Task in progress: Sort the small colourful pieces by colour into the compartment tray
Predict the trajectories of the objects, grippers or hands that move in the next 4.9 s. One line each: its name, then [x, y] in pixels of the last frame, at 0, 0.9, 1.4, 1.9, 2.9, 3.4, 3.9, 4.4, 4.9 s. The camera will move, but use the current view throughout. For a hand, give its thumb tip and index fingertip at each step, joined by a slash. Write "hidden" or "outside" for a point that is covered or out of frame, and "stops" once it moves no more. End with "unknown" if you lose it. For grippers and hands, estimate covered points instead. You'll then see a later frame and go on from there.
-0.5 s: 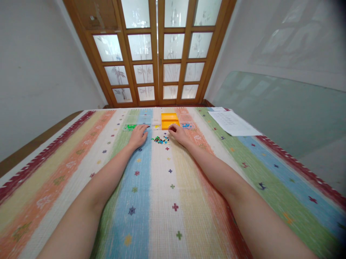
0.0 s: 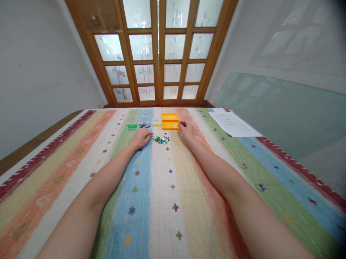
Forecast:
left hand: [151, 136]/[153, 136] [152, 139]/[153, 140] [137, 129]/[138, 128] [127, 127]/[128, 124] [147, 134]/[150, 134] [147, 134]/[150, 135] [147, 135]/[150, 135] [148, 135]/[150, 135] [158, 139]/[161, 136]
right hand: [179, 124]/[179, 124] [178, 126]/[177, 124] [177, 127]/[175, 125] [176, 128]/[174, 127] [168, 136]/[167, 138] [166, 136]/[167, 136] [167, 137]/[167, 138] [176, 128]/[175, 128] [191, 123]/[189, 122]

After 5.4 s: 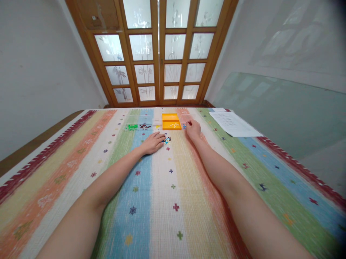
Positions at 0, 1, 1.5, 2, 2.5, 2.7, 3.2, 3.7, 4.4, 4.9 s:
left hand: [164, 144]/[168, 139] [162, 142]/[167, 138] [147, 130]/[150, 126] [145, 130]/[146, 126] [158, 139]/[160, 135] [167, 144]/[170, 139] [169, 146]/[173, 142] [169, 145]/[173, 143] [167, 144]/[171, 141] [164, 142]/[167, 138]
right hand: [188, 124]/[186, 124] [182, 126]/[179, 127] [180, 127]/[178, 127] [178, 128]/[177, 129] [176, 129]/[174, 130] [176, 129]/[174, 130] [175, 130]/[173, 130] [176, 130]/[173, 130] [175, 130]/[173, 130] [173, 132]/[171, 133]

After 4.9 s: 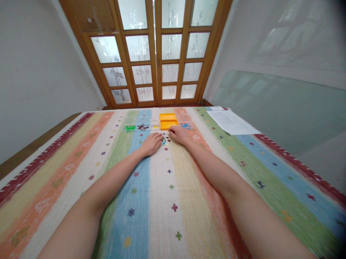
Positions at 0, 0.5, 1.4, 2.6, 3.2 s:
right hand: [171, 132]/[169, 133] [169, 136]/[167, 138] [165, 137]/[165, 137] [189, 123]/[186, 121] [167, 132]/[165, 132]

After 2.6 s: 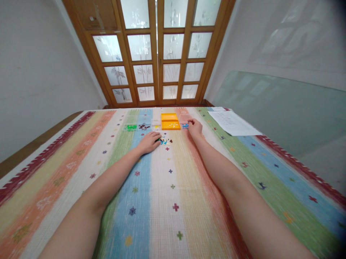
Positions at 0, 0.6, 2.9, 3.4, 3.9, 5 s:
left hand: [160, 142]/[163, 137] [159, 139]/[160, 138] [157, 139]/[160, 137] [152, 136]/[154, 136] [151, 140]/[154, 139] [138, 130]/[139, 129]
right hand: [190, 123]/[187, 121] [169, 131]/[167, 132] unknown

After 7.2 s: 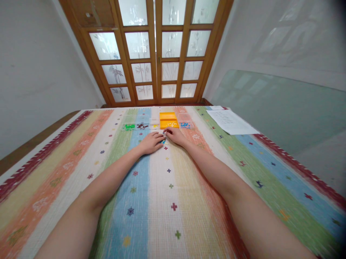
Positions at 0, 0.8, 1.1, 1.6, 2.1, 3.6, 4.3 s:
left hand: [163, 145]/[166, 139] [166, 145]/[169, 140] [165, 144]/[169, 140] [164, 143]/[168, 139] [163, 146]/[167, 140] [162, 134]/[167, 137] [138, 123]/[141, 122]

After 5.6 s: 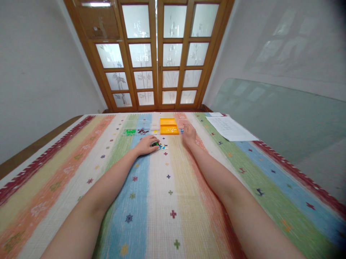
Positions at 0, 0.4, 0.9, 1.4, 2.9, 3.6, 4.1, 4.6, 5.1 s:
right hand: [187, 124]/[182, 125] [166, 142]/[165, 140] [160, 146]/[162, 142] [165, 144]/[165, 139] [163, 144]/[161, 144] [166, 138]/[165, 139] [175, 132]/[173, 131] [174, 132]/[172, 128] [173, 133]/[170, 132]

